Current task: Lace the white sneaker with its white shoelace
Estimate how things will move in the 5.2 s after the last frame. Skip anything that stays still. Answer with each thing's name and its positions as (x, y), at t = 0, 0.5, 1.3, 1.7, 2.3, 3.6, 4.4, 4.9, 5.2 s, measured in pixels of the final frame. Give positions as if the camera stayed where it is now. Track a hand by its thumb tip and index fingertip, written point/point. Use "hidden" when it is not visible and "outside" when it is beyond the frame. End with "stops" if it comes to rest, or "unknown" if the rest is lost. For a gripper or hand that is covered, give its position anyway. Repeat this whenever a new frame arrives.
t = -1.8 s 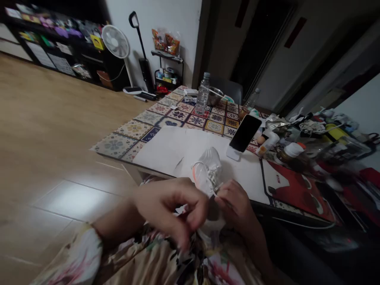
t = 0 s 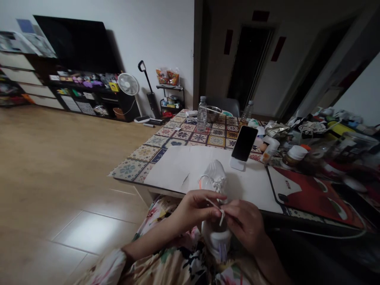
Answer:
white shoelace: (220, 210) (225, 208) (220, 201) (218, 202) (219, 202) (220, 198) (220, 198) (218, 199) (218, 200)
left hand: (224, 216)/(225, 204) (227, 216)/(224, 218) (208, 190)/(208, 197) (184, 182)/(181, 188) (200, 205)/(195, 209) (223, 203)/(218, 202) (221, 201)/(216, 203) (219, 199)/(215, 202) (214, 187)/(208, 193)
right hand: (225, 214)/(219, 214) (231, 206)/(231, 208) (246, 210)/(244, 213) (263, 211)/(262, 215) (236, 211)/(238, 215) (222, 201)/(222, 204) (222, 202)/(221, 205) (221, 205)/(218, 207) (223, 222)/(223, 227)

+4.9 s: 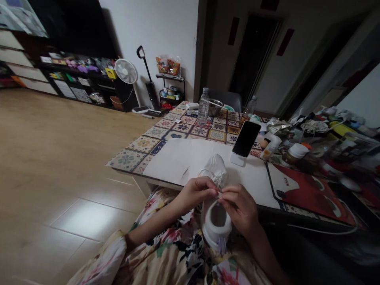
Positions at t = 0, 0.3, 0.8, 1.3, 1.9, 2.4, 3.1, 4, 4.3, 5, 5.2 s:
white shoelace: (219, 193) (219, 195) (217, 198) (223, 201) (219, 198) (219, 196) (216, 193) (224, 212) (225, 209) (223, 203) (219, 201)
left hand: (220, 193)/(215, 196) (215, 182)/(208, 187) (211, 184)/(208, 185) (216, 212)/(217, 201) (221, 209)/(215, 206) (216, 204)/(208, 209) (189, 202)/(187, 207) (223, 222)/(225, 211) (225, 213)/(217, 212) (226, 220)/(222, 219) (223, 210)/(225, 207)
right hand: (222, 199)/(219, 201) (223, 217)/(223, 220) (223, 215)/(218, 208) (252, 259)/(236, 261) (225, 204)/(221, 199) (225, 207)/(221, 202) (225, 195)/(231, 183) (223, 213)/(221, 218) (223, 215)/(219, 212) (230, 205)/(228, 209) (226, 209)/(219, 206)

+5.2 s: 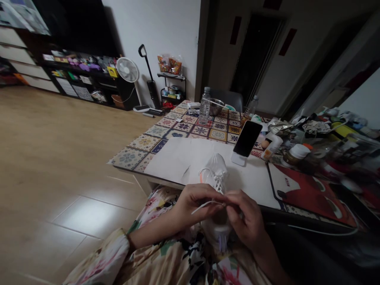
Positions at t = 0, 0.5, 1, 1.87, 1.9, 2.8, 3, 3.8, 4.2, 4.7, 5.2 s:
white shoelace: (220, 200) (225, 202) (219, 194) (219, 195) (219, 195) (223, 193) (223, 192) (221, 191) (218, 194) (219, 195) (222, 203)
left hand: (223, 210)/(226, 207) (223, 200)/(220, 204) (187, 168)/(183, 174) (203, 196)/(197, 200) (204, 198)/(197, 201) (225, 197)/(219, 194) (225, 197)/(218, 197) (221, 191)/(217, 192) (217, 185)/(209, 189) (215, 183)/(210, 182) (217, 205)/(218, 201)
right hand: (226, 209)/(220, 205) (229, 210)/(224, 209) (265, 195)/(259, 204) (238, 203)/(238, 207) (240, 204)/(239, 207) (221, 198)/(223, 197) (226, 190)/(225, 193) (219, 197)/(219, 192) (224, 204)/(221, 207) (222, 202)/(222, 199) (259, 246)/(246, 251)

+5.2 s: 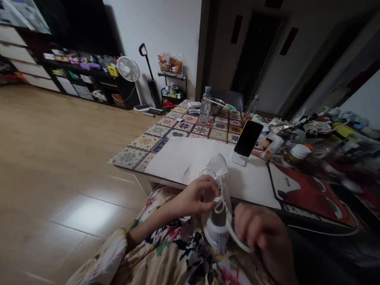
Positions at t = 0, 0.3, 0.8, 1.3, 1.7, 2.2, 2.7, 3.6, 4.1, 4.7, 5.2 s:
white shoelace: (223, 203) (222, 203) (223, 202) (220, 208) (222, 198) (226, 203) (227, 202) (224, 189) (220, 195) (219, 196) (223, 193)
left hand: (218, 205)/(219, 201) (224, 207)/(217, 206) (224, 209)/(217, 209) (193, 209)/(190, 214) (175, 227)/(163, 245) (230, 213)/(224, 209) (231, 219)/(226, 218) (205, 171)/(203, 179) (204, 182)/(204, 188) (205, 200)/(198, 201) (224, 200)/(221, 202)
right hand: (260, 247)/(247, 252) (225, 203)/(221, 200) (225, 201)/(226, 206) (244, 214)/(239, 220) (286, 192)/(276, 200) (227, 211)/(222, 210) (236, 201)/(240, 200) (264, 200)/(258, 204) (236, 194)/(240, 206) (239, 210)/(241, 212) (226, 193)/(223, 193)

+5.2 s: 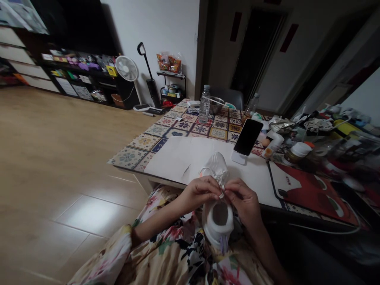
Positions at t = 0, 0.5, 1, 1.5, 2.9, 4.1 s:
white shoelace: (222, 192) (221, 191) (221, 189) (221, 189) (217, 194) (222, 200)
left hand: (223, 199)/(220, 202) (224, 196)/(219, 194) (223, 195)/(215, 196) (224, 200)/(216, 200) (219, 188)/(212, 192) (220, 205)/(219, 198)
right hand: (225, 192)/(222, 192) (223, 197)/(223, 196) (224, 194)/(220, 190) (225, 190)/(224, 191) (221, 203)/(215, 209) (253, 270)/(248, 269)

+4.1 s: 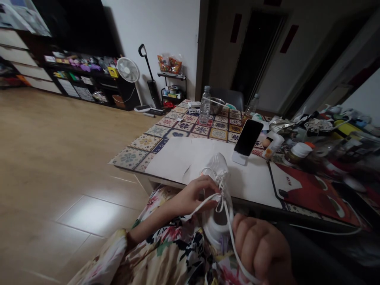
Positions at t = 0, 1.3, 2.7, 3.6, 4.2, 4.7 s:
white shoelace: (222, 200) (214, 190) (227, 198) (221, 192) (219, 187) (216, 192)
left hand: (220, 205)/(219, 198) (217, 192)/(212, 197) (226, 199)/(224, 197) (224, 200)/(225, 205) (197, 164)/(193, 170) (202, 183)/(201, 188)
right hand: (253, 269)/(249, 268) (220, 190)/(218, 195) (228, 202)/(222, 198) (225, 202)/(222, 201) (265, 187)/(260, 194) (236, 193)/(237, 203)

